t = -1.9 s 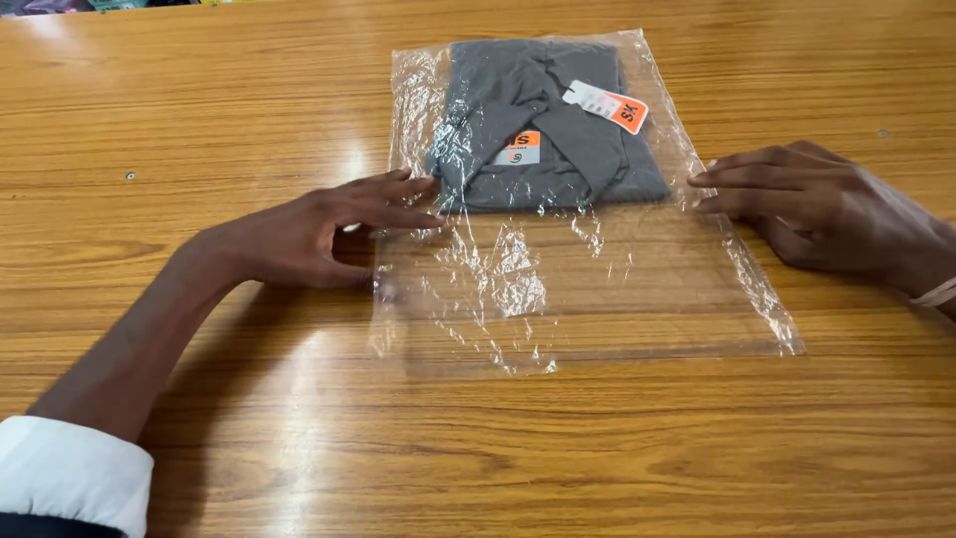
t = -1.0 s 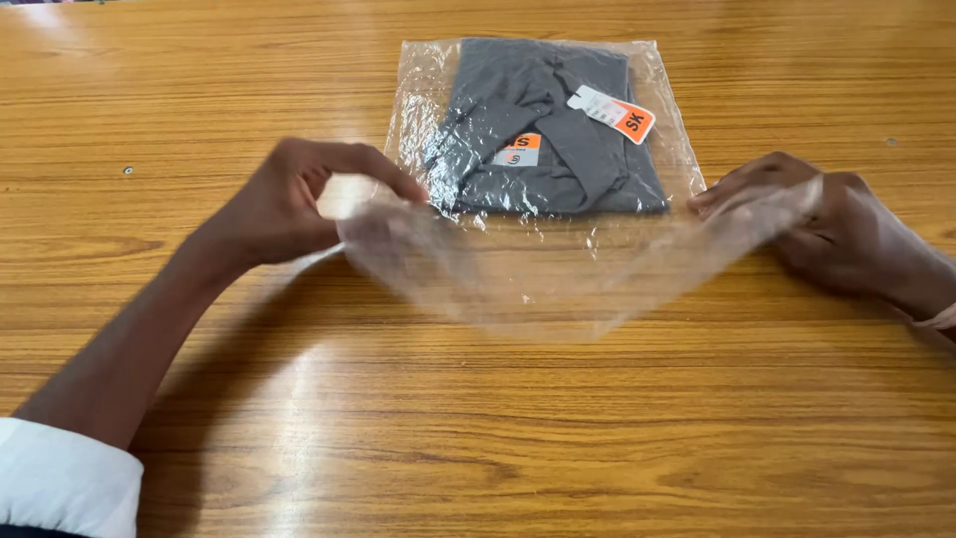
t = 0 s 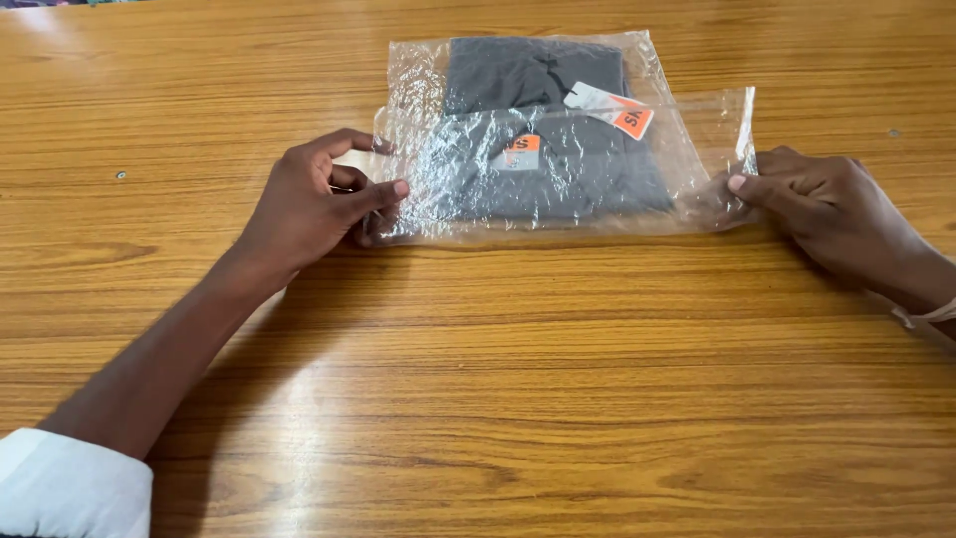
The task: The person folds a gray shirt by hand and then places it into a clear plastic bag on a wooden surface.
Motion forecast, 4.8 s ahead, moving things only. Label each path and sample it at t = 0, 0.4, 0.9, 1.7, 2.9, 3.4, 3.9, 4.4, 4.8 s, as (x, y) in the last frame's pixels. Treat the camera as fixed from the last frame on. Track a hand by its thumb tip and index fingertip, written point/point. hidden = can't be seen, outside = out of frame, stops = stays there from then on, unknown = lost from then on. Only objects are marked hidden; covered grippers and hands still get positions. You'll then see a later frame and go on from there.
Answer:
gray shirt in clear plastic bag: (545, 134) (545, 132) (549, 130) (548, 131) (689, 297) (610, 363) (614, 361) (620, 370) (623, 386)
left hand: (405, 188)/(390, 160) (417, 194)/(385, 130) (420, 213)/(465, 168) (454, 261)/(444, 172) (323, 110)/(366, 154) (408, 206)/(407, 236) (391, 198)/(398, 225) (382, 197)/(392, 224) (391, 197)/(395, 238)
right hand: (737, 185)/(734, 211) (722, 197)/(750, 225) (710, 213)/(691, 178) (713, 207)/(689, 164) (947, 103)/(906, 131) (733, 197)/(735, 168) (735, 197)/(736, 168) (743, 187)/(745, 196) (751, 185)/(762, 205)

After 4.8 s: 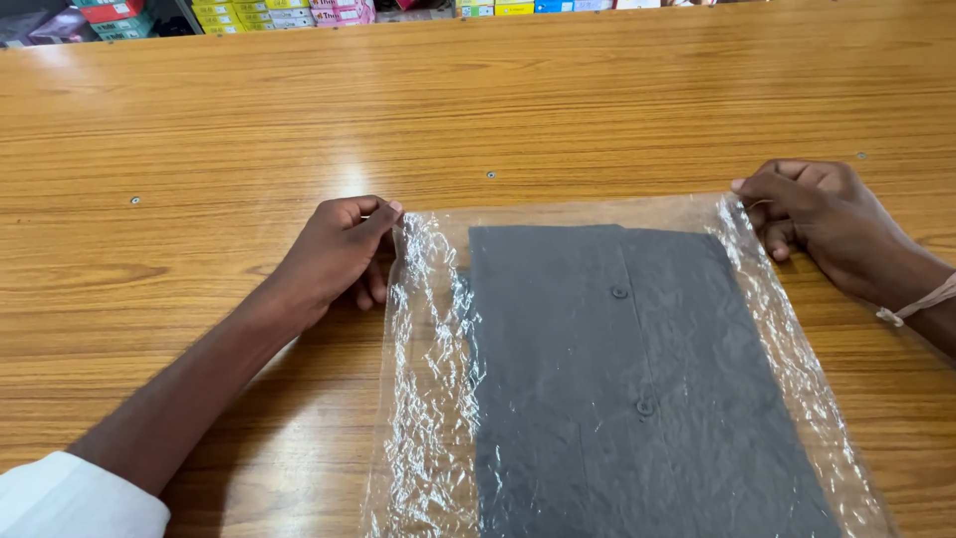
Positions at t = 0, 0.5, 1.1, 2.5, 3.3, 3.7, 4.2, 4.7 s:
gray shirt in clear plastic bag: (623, 386) (625, 385) (627, 383) (630, 384) (633, 383) stops
left hand: (397, 203)/(400, 243) (397, 204)/(405, 243) (400, 207)/(406, 245) (414, 211)/(403, 242) (417, 215)/(414, 235) (427, 224)/(420, 245) (418, 216)/(412, 252) (416, 211)/(406, 255)
right hand: (740, 192)/(750, 212) (734, 199)/(723, 185) (718, 206)/(721, 196) (725, 187)/(730, 213) (719, 203)/(725, 179) (713, 197)/(716, 189) (726, 194)/(727, 184) (717, 191)/(724, 194)

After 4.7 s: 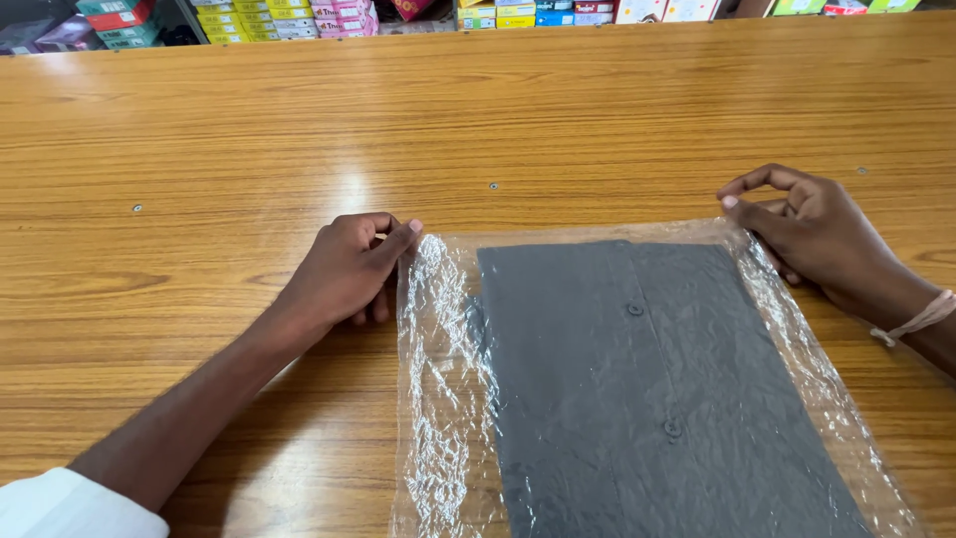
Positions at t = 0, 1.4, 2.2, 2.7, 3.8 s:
gray shirt in clear plastic bag: (641, 396) (636, 399) (635, 397) (628, 394) (610, 362)
left hand: (418, 224)/(407, 267) (428, 233)/(408, 270) (426, 227)/(400, 271) (431, 235)/(398, 250) (565, 360)/(550, 260)
right hand: (719, 206)/(725, 208) (730, 225)/(732, 222) (713, 214)/(724, 206) (715, 216)/(726, 213) (615, 358)/(608, 244)

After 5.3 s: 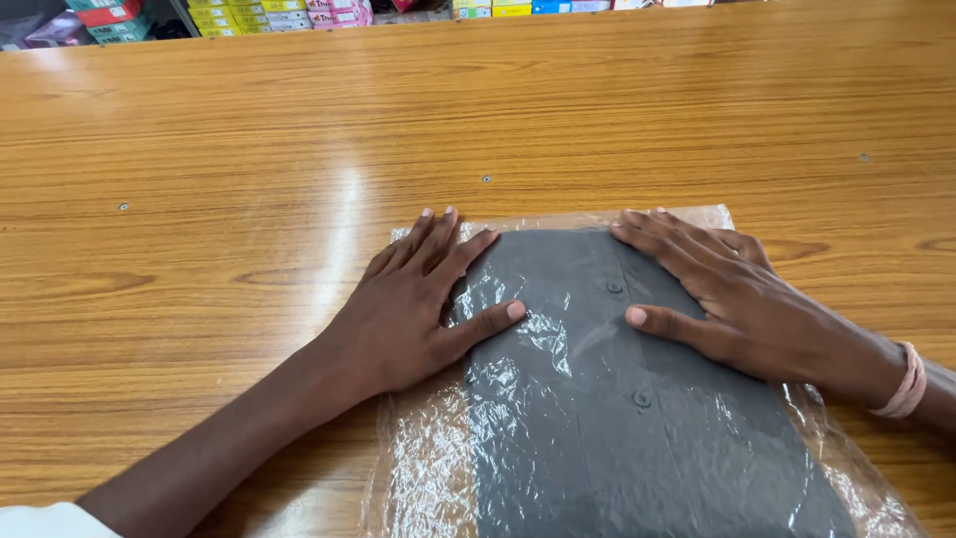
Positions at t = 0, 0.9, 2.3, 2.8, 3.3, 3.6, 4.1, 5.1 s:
gray shirt in clear plastic bag: (615, 384) (588, 330) (568, 301) (563, 321) (569, 325) (563, 336) (572, 358) (566, 356)
left hand: (515, 316)/(484, 230) (493, 364)/(524, 289) (523, 330)/(506, 240) (515, 346)/(503, 267) (510, 334)/(486, 234) (509, 339)/(485, 243) (500, 317)/(467, 229) (458, 281)/(427, 214)
right hand: (639, 321)/(620, 229) (653, 259)/(675, 227) (624, 337)/(606, 234) (629, 305)/(612, 249) (650, 289)/(635, 208) (641, 276)/(646, 223) (641, 291)/(641, 205) (645, 288)/(655, 212)

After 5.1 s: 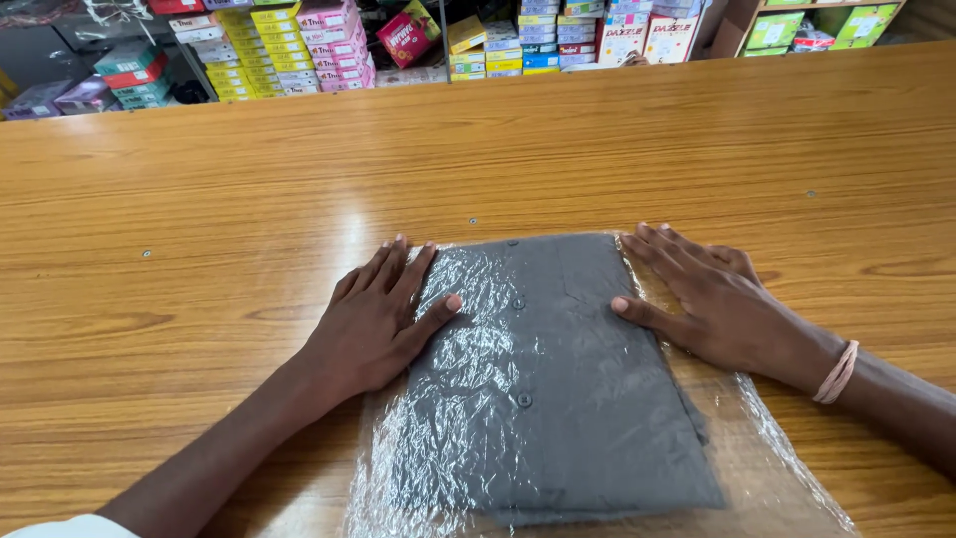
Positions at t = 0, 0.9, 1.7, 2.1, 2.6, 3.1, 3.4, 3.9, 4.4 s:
gray shirt in clear plastic bag: (556, 377) (559, 377) (561, 379) (560, 379) (559, 368) (558, 365) (560, 364) (560, 365) (576, 324)
left hand: (453, 306)/(423, 246) (458, 309)/(423, 247) (458, 311)/(425, 247) (460, 310)/(418, 244) (475, 328)/(446, 258) (471, 325)/(446, 255) (473, 326)/(447, 254) (472, 324)/(447, 255) (513, 468)/(548, 355)
right hand: (627, 310)/(634, 241) (632, 311)/(637, 243) (633, 314)/(635, 244) (632, 314)/(635, 243) (635, 310)/(641, 238) (634, 308)/(641, 238) (634, 308)/(645, 240) (635, 309)/(642, 236) (649, 285)/(677, 225)

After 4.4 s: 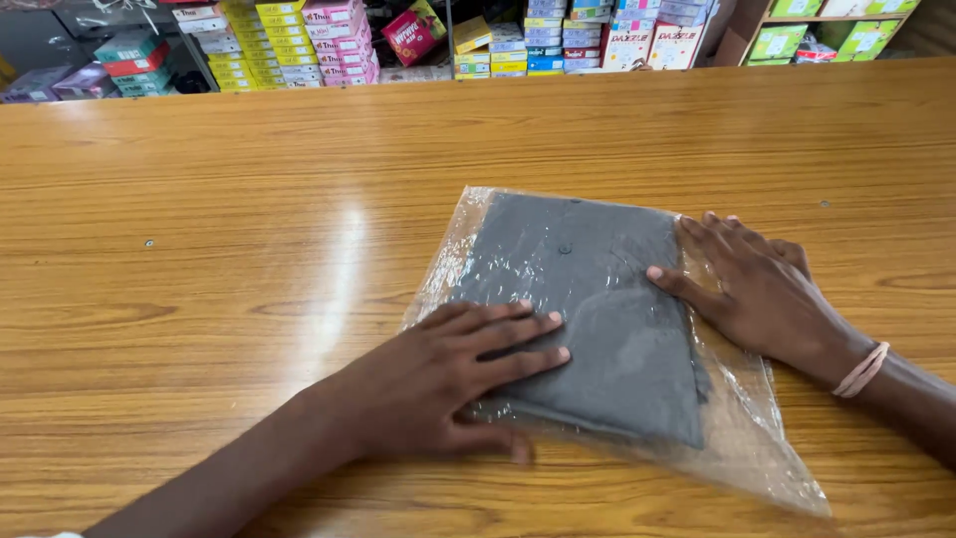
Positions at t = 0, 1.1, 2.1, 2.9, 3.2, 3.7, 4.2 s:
gray shirt in clear plastic bag: (586, 321) (559, 281) (597, 430) (558, 418) (580, 415) (576, 403) (768, 145)
left hand: (522, 466)/(559, 353) (457, 313)/(421, 237) (454, 322)/(445, 293) (429, 286)/(421, 319) (439, 286)/(389, 318) (410, 252)/(359, 313) (391, 231)/(392, 223)
right hand: (659, 284)/(688, 224) (645, 333)/(648, 334) (644, 289)/(668, 274) (649, 300)/(647, 251) (673, 267)/(663, 245) (642, 304)/(660, 222) (772, 202)/(791, 153)

